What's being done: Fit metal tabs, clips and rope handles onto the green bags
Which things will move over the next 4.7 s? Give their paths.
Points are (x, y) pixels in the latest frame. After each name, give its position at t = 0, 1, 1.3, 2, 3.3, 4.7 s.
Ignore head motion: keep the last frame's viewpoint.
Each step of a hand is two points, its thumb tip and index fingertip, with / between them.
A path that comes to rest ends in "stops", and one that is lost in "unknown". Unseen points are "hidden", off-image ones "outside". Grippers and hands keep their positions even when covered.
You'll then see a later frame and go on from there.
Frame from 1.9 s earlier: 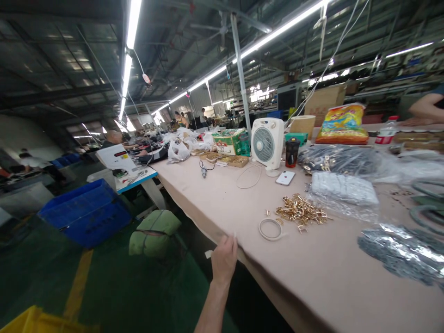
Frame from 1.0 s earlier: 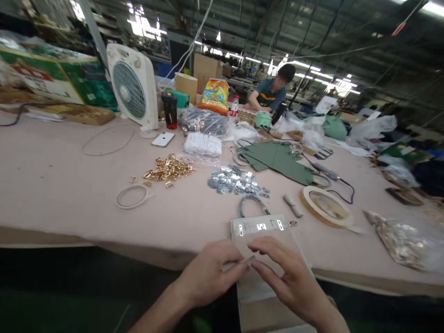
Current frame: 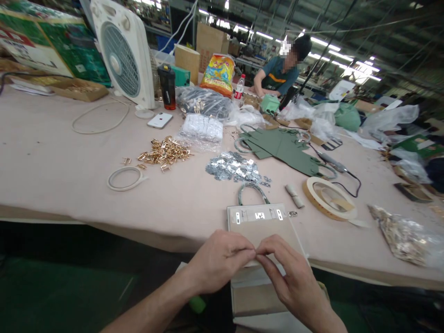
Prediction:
masking tape strip: (182, 268) (255, 248) (251, 245) (250, 244) (250, 245) (248, 251)
left hand: (254, 253)/(259, 265) (262, 238)/(260, 251) (256, 236)/(253, 249) (254, 235)/(252, 247) (247, 250)/(250, 220) (256, 243)/(254, 253)
right hand: (263, 257)/(257, 261) (280, 266)/(274, 270) (307, 223)/(302, 223) (284, 207)/(285, 215) (277, 226)/(272, 216) (279, 257)/(275, 259)

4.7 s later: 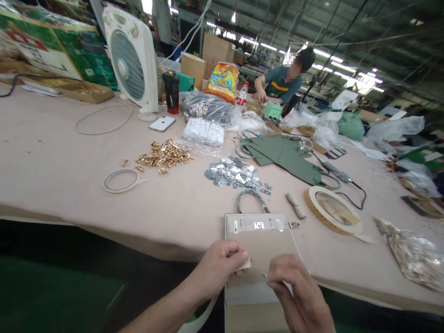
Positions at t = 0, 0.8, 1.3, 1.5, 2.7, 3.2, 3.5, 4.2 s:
masking tape strip: (243, 265) (240, 264) (242, 260) (242, 259) (240, 262) (196, 301) (231, 265) (228, 265)
left hand: (253, 256)/(250, 267) (246, 254)/(245, 265) (247, 251)/(246, 263) (248, 250)/(248, 263) (241, 265)/(253, 254) (238, 257)/(240, 263) (234, 256)/(238, 265) (232, 256)/(236, 262)
right hand: (277, 274)/(272, 277) (260, 220)/(258, 226) (259, 218)/(257, 210) (259, 213)/(256, 212) (250, 266)/(243, 269) (260, 283)/(257, 293) (253, 226)/(250, 231) (235, 224)/(233, 217)

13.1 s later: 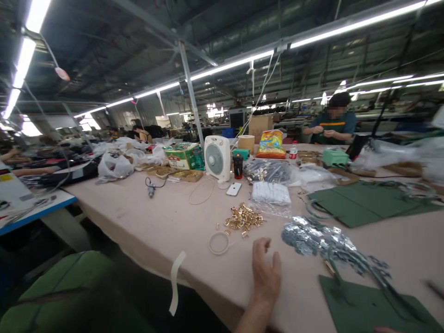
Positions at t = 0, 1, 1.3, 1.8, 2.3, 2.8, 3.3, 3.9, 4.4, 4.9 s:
thin white tape roll: (219, 242) (226, 243) (277, 269) (312, 282) (312, 283) (311, 280) (306, 285) (228, 233) stops
left hand: (274, 256)/(272, 242) (230, 254)/(235, 243) (283, 285)/(290, 275) (321, 307)/(331, 296) (327, 305)/(336, 302) (325, 303)/(336, 305) (329, 308)/(338, 315) (238, 238)/(243, 237) (249, 230)/(250, 221) (268, 220)/(267, 217)

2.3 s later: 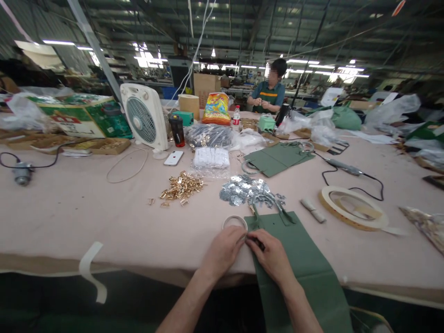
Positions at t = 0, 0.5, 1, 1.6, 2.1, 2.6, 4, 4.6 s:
thin white tape roll: (234, 228) (235, 227) (230, 232) (155, 209) (157, 213) stops
small gold metal clip: hidden hidden hidden hidden hidden hidden (267, 213) (288, 221)
left hand: (244, 240)/(250, 235) (244, 238)/(251, 236) (245, 242)/(250, 244) (169, 210)/(177, 208) (183, 199)/(184, 189) (205, 185)/(205, 183) (267, 214)/(268, 212) (285, 222)/(295, 220)
right hand: (249, 240)/(245, 239) (253, 240)/(249, 241) (251, 249)/(244, 253) (262, 236)/(262, 238) (266, 232)/(263, 235) (289, 224)/(285, 226) (304, 226)/(301, 226) (294, 225)/(291, 221)

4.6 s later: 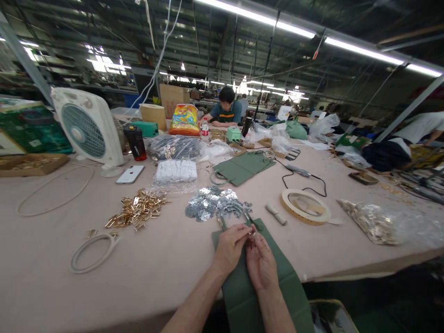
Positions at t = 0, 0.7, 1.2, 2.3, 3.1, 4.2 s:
left hand: (248, 234)/(257, 230) (247, 234)/(256, 230) (244, 234)/(246, 224) (246, 243)/(251, 229) (248, 242)/(252, 231) (246, 235)/(249, 227)
right hand: (257, 235)/(255, 232) (252, 235)/(251, 234) (254, 234)/(253, 229) (253, 236)/(251, 231) (254, 236)/(251, 233) (249, 243)/(246, 239)

